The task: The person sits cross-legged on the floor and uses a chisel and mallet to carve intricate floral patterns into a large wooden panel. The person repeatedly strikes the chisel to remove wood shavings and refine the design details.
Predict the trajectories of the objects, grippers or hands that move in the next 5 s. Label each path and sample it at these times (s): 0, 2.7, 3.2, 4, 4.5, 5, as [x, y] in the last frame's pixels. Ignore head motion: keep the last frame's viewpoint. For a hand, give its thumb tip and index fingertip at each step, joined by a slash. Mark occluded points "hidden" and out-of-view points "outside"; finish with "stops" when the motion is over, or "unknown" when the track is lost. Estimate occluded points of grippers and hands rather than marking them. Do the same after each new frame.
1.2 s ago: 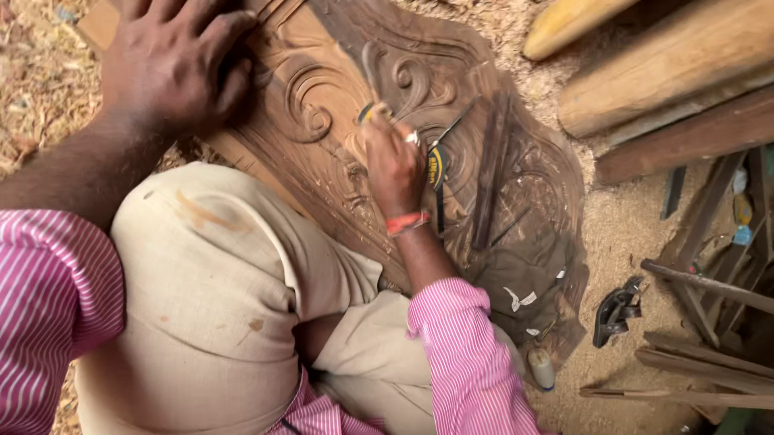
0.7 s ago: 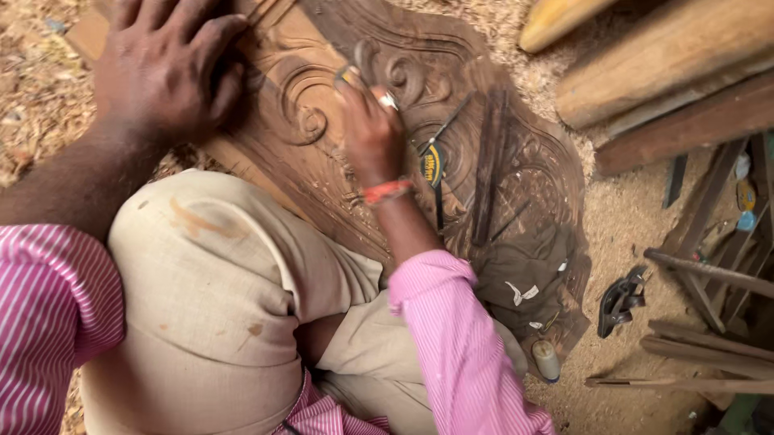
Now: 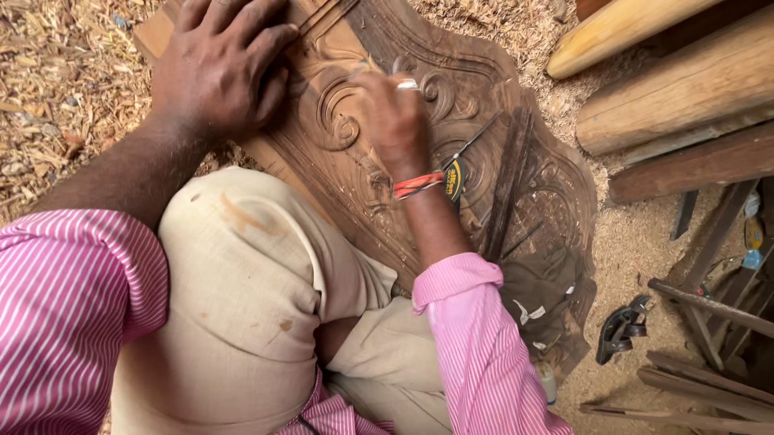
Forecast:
small folded piece of sandpaper: [360, 70] [335, 77] [315, 97] [449, 270] [435, 246] [394, 185]
right hand: [357, 97]/[355, 81] [350, 87]/[351, 82] [331, 110]/[327, 108] [441, 274]/[443, 264] [433, 264]/[435, 251] [399, 208]/[388, 195]

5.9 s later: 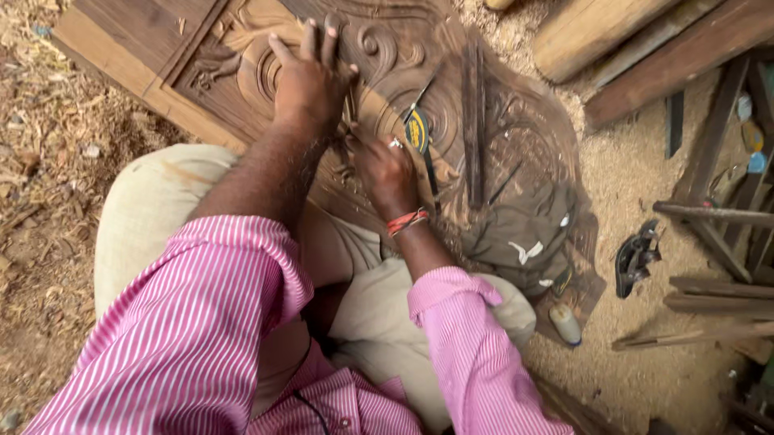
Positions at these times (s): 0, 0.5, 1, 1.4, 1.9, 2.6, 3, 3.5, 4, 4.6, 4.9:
small folded piece of sandpaper: [351, 128] [356, 147] [365, 121] [380, 102] [378, 103] [393, 68] [395, 57] [385, 79] [402, 62] [392, 76] [396, 68]
left hand: [345, 126]/[359, 65] [352, 106]/[357, 60] [354, 94]/[342, 64] [355, 88]/[341, 59] [354, 86]/[343, 60] [359, 102]/[372, 61] [363, 99]/[377, 59] [363, 96]/[374, 59] [356, 94]/[372, 55] [366, 103]/[376, 57] [368, 93]/[379, 52]
right hand: [360, 161]/[351, 148] [363, 163]/[354, 153] [368, 139]/[368, 130] [373, 109]/[375, 106] [370, 108]/[376, 106] [400, 88]/[394, 62] [404, 90]/[398, 55] [397, 99]/[394, 61] [394, 78]/[406, 54] [380, 90]/[401, 61] [387, 79]/[399, 61]

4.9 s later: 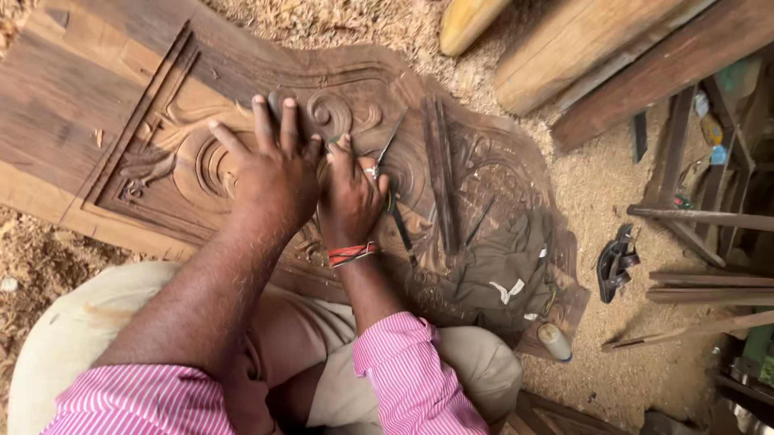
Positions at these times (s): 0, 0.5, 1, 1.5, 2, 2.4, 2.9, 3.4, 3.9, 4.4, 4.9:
small folded piece of sandpaper: [339, 143] [349, 119] [351, 109] [344, 106] [327, 89] [333, 95] [340, 94] [297, 79] [316, 74] [312, 80] [292, 88]
left hand: [314, 173]/[319, 127] [321, 209]/[326, 125] [328, 222]/[319, 112] [328, 220]/[315, 111] [328, 226]/[318, 114] [325, 220]/[317, 109] [322, 221]/[311, 109] [322, 219]/[307, 109] [316, 216]/[304, 106] [317, 217]/[301, 107] [321, 224]/[301, 116]
right hand: [331, 155]/[341, 135] [347, 139]/[353, 126] [342, 132]/[342, 118] [345, 125]/[344, 108] [338, 107]/[337, 96] [343, 106]/[343, 91] [336, 106]/[331, 90] [313, 86]/[308, 89] [314, 75]/[305, 74] [327, 91]/[324, 89] [314, 96]/[306, 95]

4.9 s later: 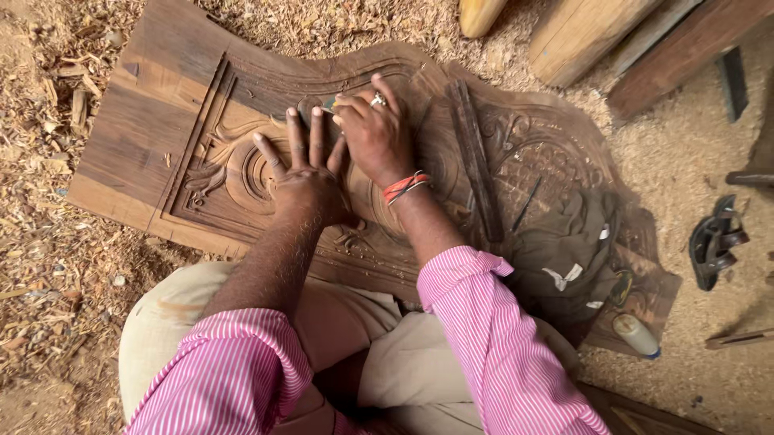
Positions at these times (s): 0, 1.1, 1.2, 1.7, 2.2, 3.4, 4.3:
small folded piece of sandpaper: [333, 106] [364, 136] [371, 118] [369, 125] [356, 106] [380, 135] [380, 137]
right hand: [353, 111]/[346, 111] [370, 144]/[369, 136] [375, 133]/[376, 123] [380, 134]/[375, 121] [351, 117]/[349, 117] [385, 142]/[384, 136] [380, 145]/[378, 137]

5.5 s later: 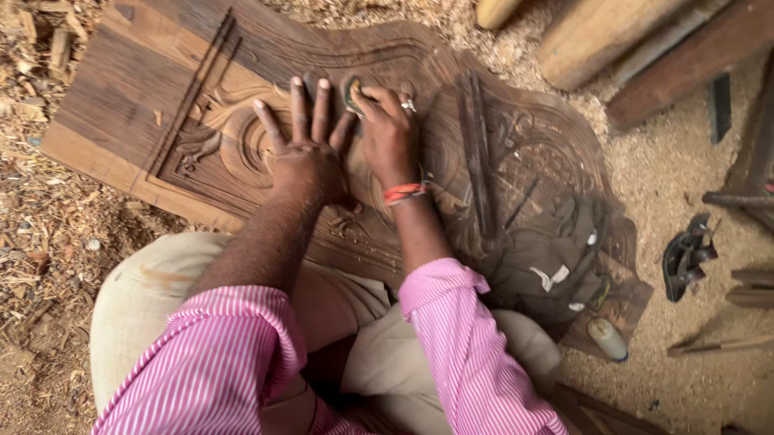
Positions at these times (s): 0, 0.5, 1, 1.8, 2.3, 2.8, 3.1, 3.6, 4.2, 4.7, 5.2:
small folded piece of sandpaper: [353, 93] [356, 110] [386, 118] [415, 97] [408, 92] [419, 105] [416, 106] [416, 101] [396, 118] [409, 111] [402, 125]
left hand: [359, 208]/[349, 106] [357, 195]/[321, 95] [360, 197]/[323, 93] [359, 204]/[323, 99] [359, 205]/[325, 98] [357, 200]/[323, 92] stops
right hand: [368, 114]/[355, 94] [360, 121]/[357, 111] [390, 130]/[379, 115] [415, 116]/[413, 98] [413, 107]/[405, 95] [425, 109]/[413, 97] [425, 112]/[416, 97] [420, 117]/[416, 102] [412, 131]/[398, 117] [418, 130]/[408, 115] [410, 138]/[393, 136]

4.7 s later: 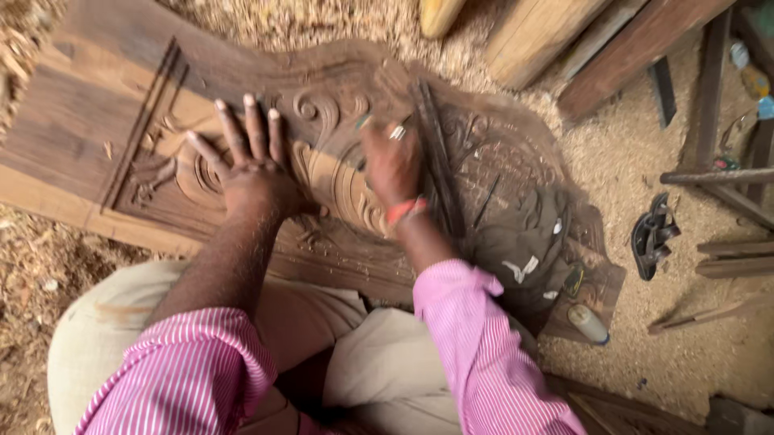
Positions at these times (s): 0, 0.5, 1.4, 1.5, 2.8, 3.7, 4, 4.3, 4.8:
small folded piece of sandpaper: [364, 123] [358, 136] [337, 218] [376, 254] [483, 292] [379, 214] [445, 233] [487, 304] [448, 279]
left hand: [324, 212]/[277, 110] [326, 209]/[279, 110] [326, 215]/[278, 113] [315, 227]/[276, 116] [368, 255]/[355, 216] [314, 213]/[297, 182] [326, 210]/[313, 183] [417, 295]/[407, 263] [342, 303]/[330, 276]
right hand: [375, 140]/[364, 126] [367, 148]/[351, 147] [357, 226]/[344, 216] [383, 256]/[380, 249] [495, 293]/[486, 279] [380, 223]/[381, 204] [454, 251]/[451, 238] [487, 317]/[479, 285] [451, 289]/[453, 275]

